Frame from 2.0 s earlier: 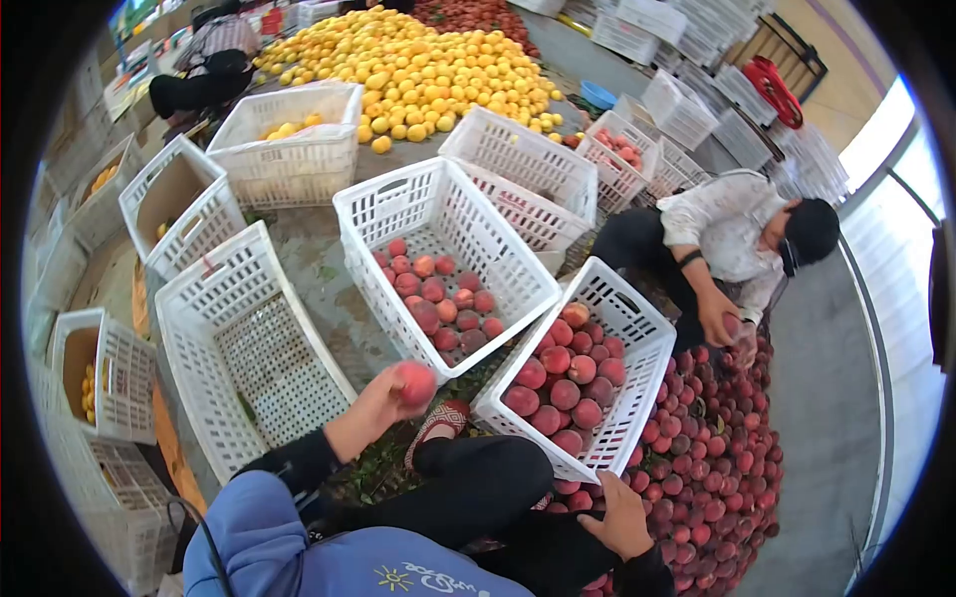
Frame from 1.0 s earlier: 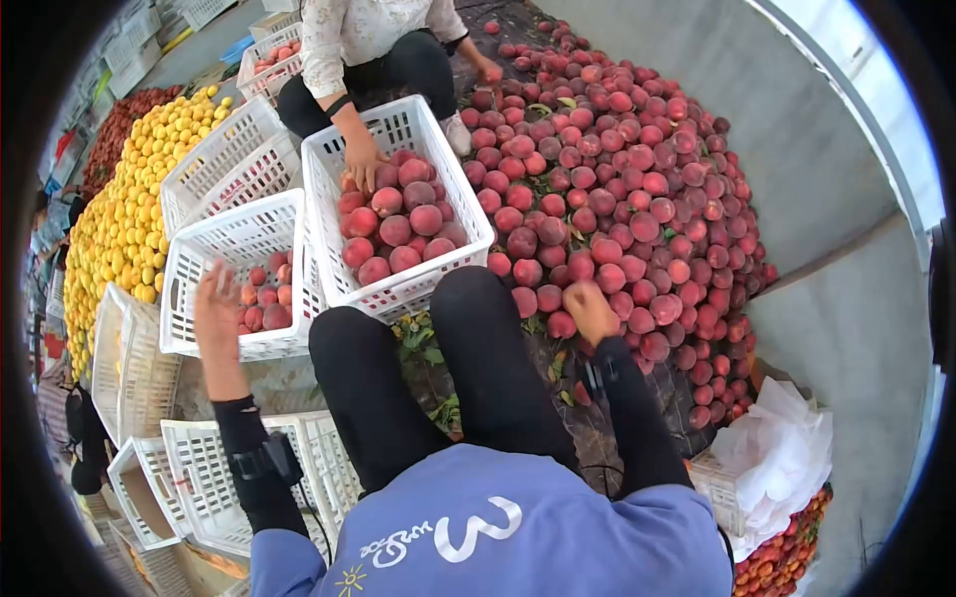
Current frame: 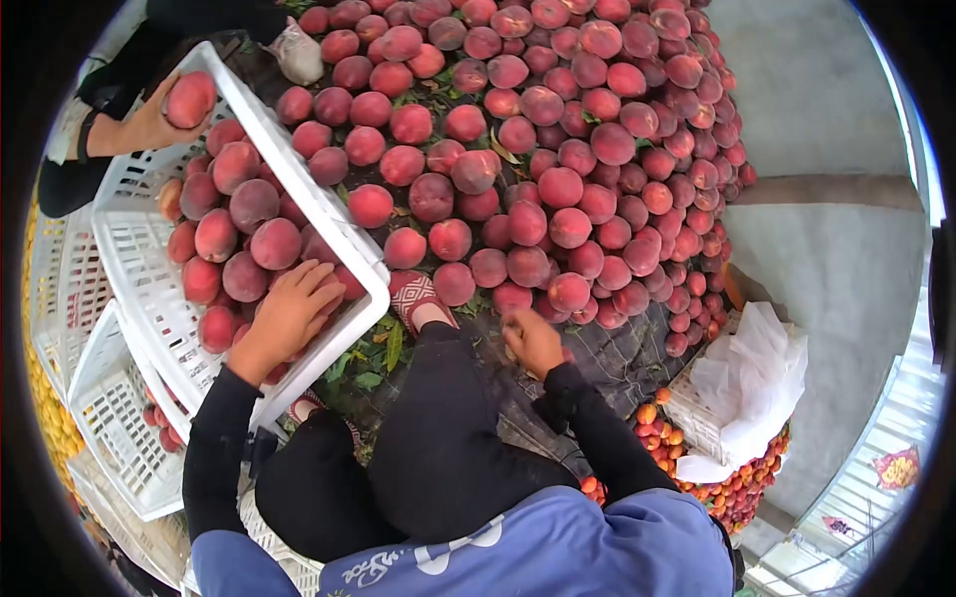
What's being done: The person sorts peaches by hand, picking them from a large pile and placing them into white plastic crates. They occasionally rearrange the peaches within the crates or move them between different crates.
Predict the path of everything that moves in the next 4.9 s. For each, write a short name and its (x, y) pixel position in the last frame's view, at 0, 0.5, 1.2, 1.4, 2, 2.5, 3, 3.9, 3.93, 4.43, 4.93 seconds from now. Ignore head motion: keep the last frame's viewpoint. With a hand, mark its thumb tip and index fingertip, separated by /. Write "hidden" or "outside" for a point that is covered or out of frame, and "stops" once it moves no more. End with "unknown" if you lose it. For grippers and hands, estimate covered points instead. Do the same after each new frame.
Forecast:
dark red peach: hidden hidden hidden (646, 239) (654, 191) (385, 238) (332, 290) (338, 279) (338, 279) (340, 274) (177, 430)
left hand: (324, 319)/(340, 290) (328, 313)/(342, 279) (318, 317)/(325, 271) (320, 316)/(324, 273) (311, 317)/(313, 283) (310, 316)/(310, 291) (302, 313)/(298, 290) (363, 288)/(354, 264) (363, 287)/(355, 264) (358, 285)/(342, 253) (175, 461)/(186, 462)
right hand: (506, 333)/(508, 321) (504, 234)/(519, 192) (572, 244)/(588, 222) (620, 229)/(640, 218) (661, 185)/(655, 184) (376, 286)/(333, 203) (344, 301)/(327, 287) (502, 281)/(495, 269) (505, 278)/(498, 266) (602, 138)/(636, 139) (618, 166)/(626, 143)

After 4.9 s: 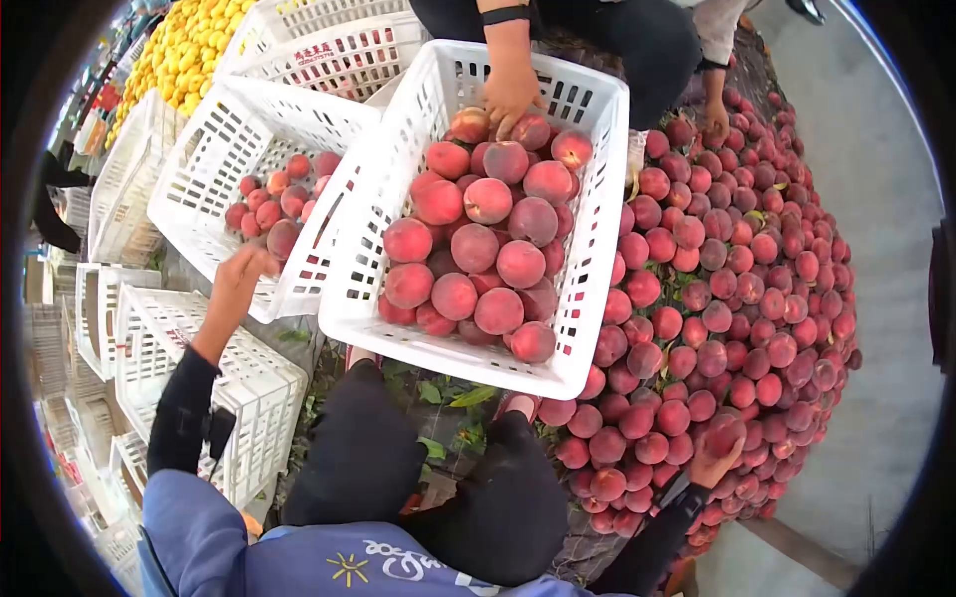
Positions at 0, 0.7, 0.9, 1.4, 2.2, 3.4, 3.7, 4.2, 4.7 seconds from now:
dark red peach: hidden hidden hidden hidden hidden (717, 309) (713, 311) (689, 302) (539, 258)
left hand: (265, 257)/(269, 269) (279, 261)/(289, 255) (324, 263)/(337, 249) (353, 230)/(383, 204) (399, 198)/(423, 172) (403, 203)/(413, 184) (404, 204)/(415, 183) (403, 206)/(412, 183) (407, 208)/(405, 192)
right hand: (721, 440)/(737, 430) (607, 402)/(630, 372) (609, 385)/(628, 358) (639, 357)/(655, 341) (659, 358)/(675, 345) (699, 308)/(723, 299) (701, 308)/(727, 305) (715, 319)/(704, 287) (581, 240)/(549, 207)

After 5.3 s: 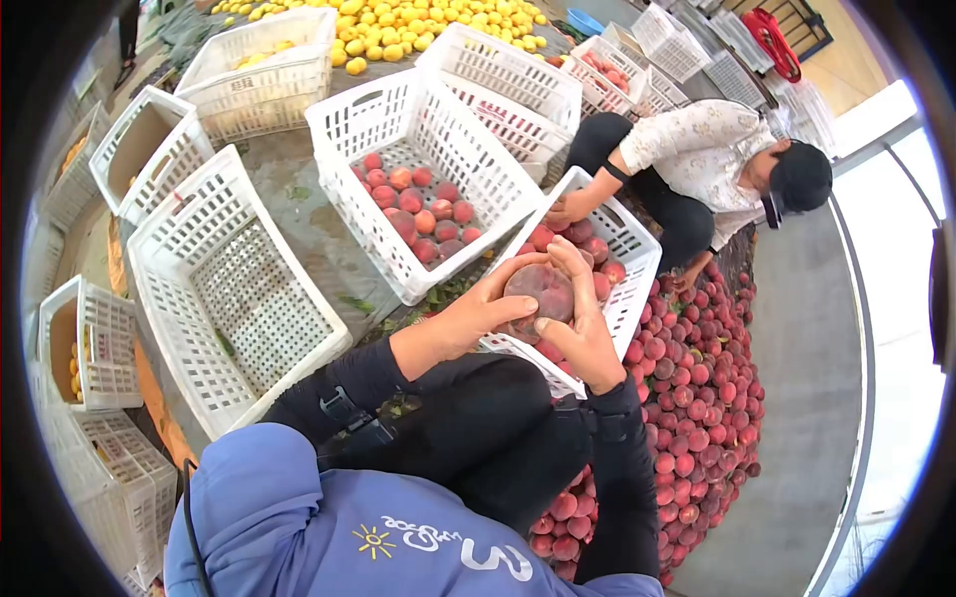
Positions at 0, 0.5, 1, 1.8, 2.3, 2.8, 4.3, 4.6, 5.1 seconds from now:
dark red peach: (538, 297) (448, 315) (553, 74) hidden hidden hidden hidden hidden hidden
dark red peach: hidden hidden hidden hidden hidden (603, 221) (578, 241) (561, 247) (558, 247)
left hand: (539, 300)/(547, 257) (441, 316)/(451, 287) (536, 81)/(531, 88) (546, 247)/(557, 243) (538, 242)/(550, 241) (543, 249)/(551, 241) (559, 252)/(577, 235) (550, 260)/(568, 239) (553, 262)/(560, 241)
right hand: (543, 325)/(556, 248) (452, 334)/(469, 265) (626, 299)/(647, 276) (616, 423)/(622, 420) (605, 419)/(612, 416) (622, 409)/(630, 410) (646, 357)/(656, 352) (624, 291)/(638, 275) (575, 266)/(585, 252)

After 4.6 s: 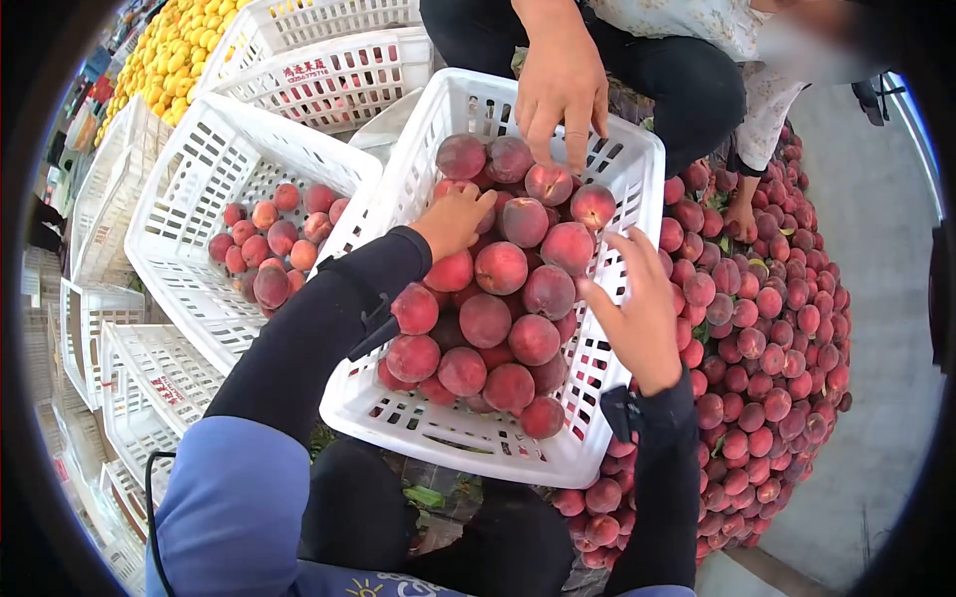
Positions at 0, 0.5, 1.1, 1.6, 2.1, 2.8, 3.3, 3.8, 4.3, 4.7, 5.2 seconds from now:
left hand: (471, 238)/(488, 190) (475, 241)/(476, 200) (472, 156)/(477, 135) (466, 174)/(484, 157) (491, 184)/(507, 141) (540, 193)/(567, 164) (532, 181)/(559, 154) (464, 179)/(491, 145) (375, 213)/(397, 148) (301, 398)/(289, 345) (255, 448)/(240, 405)
right hand: (593, 285)/(617, 238) (511, 234)/(524, 201) (524, 180)/(535, 162) (500, 188)/(497, 181) (545, 187)/(554, 161) (586, 181)/(590, 183) (570, 195)/(579, 175) (545, 184)/(551, 156) (664, 301)/(686, 255) (677, 470)/(716, 430) (664, 537)/(696, 522)

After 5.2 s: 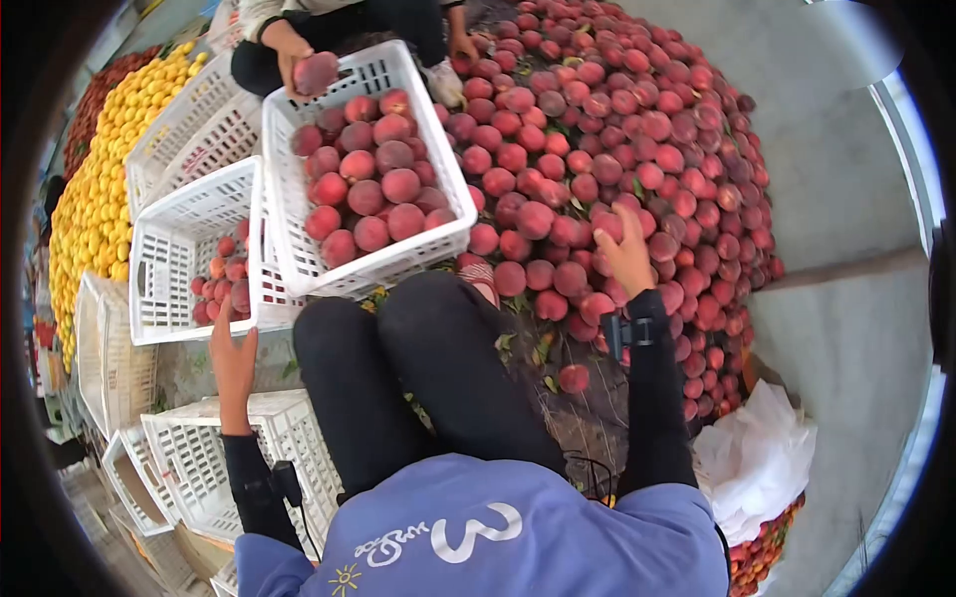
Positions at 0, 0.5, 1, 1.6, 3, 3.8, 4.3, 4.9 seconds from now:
dark red peach: hidden (530, 210) (510, 172) (298, 250) (280, 217) (162, 144) hidden hidden
red peach: hidden hidden hidden hidden (372, 121) (372, 121) (372, 131) (408, 139)
bright red peach: (315, 73) (315, 73) (315, 73) (315, 73) (315, 73) (315, 73) (315, 73) (424, 231)
left hand: (250, 331)/(230, 296) (290, 249)/(268, 227) (293, 244)/(270, 223) (262, 261)/(264, 248) (298, 234)/(281, 209) (208, 155)/(221, 145) (311, 192)/(312, 175) (395, 231)/(397, 195)
right hand: (596, 233)/(614, 206) (526, 245)/(542, 209) (536, 182)/(547, 169) (303, 251)/(323, 240) (316, 189)/(307, 213) (388, 123)/(389, 127) (350, 113)/(348, 114) (381, 116)/(365, 124)

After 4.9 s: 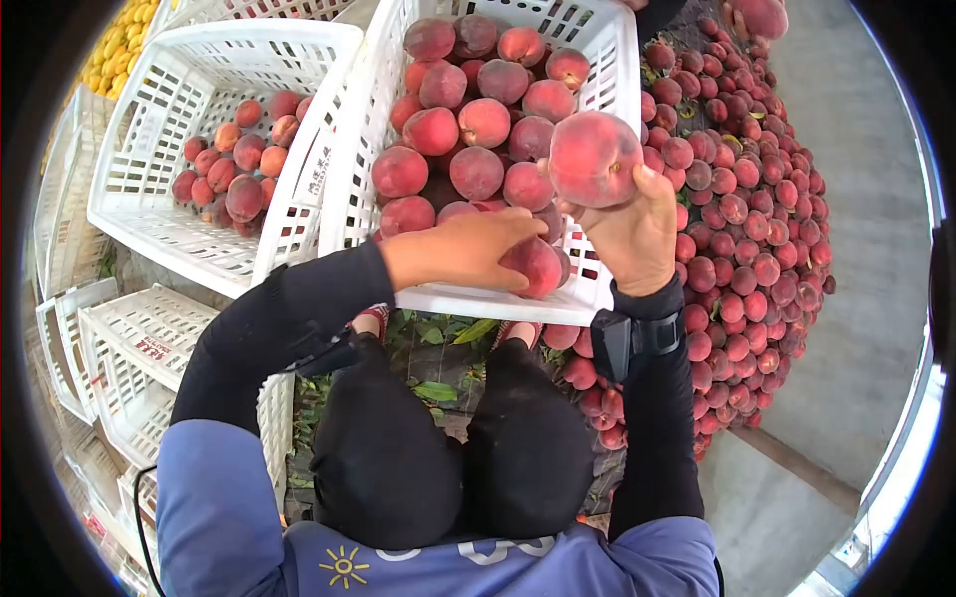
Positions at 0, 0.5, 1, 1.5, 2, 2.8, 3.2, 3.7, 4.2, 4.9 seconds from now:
red peach: (595, 158) (561, 212) (445, 253) (427, 238) (432, 251) (449, 253) (454, 256) (449, 255) hidden hidden
bright red peach: (530, 269) (475, 227) (387, 247) hidden hidden hidden hidden hidden (374, 241) (374, 241)
red peach: hidden hidden outside outside outside (467, 128) (500, 258) stops
dark red peach: hidden hidden hidden hidden hidden (711, 2) (711, 2) (711, 2) (711, 2) (551, 246)
left hand: (518, 282)/(540, 225) (461, 244)/(480, 207) (381, 270)/(409, 224) (442, 263)/(465, 197) (455, 277)/(470, 227) (446, 282)/(458, 227) (442, 282)/(455, 227) (443, 282)/(459, 225) (482, 291)/(519, 259) (478, 294)/(514, 256)
right hand: (643, 159)/(591, 128) (587, 207)/(570, 175) (440, 285)/(426, 221) (442, 263)/(458, 205) (650, 275)/(648, 245) (456, 150)/(479, 97) (501, 275)/(525, 212) (501, 283)/(509, 218) (486, 181)/(483, 121) (554, 269)/(588, 207)

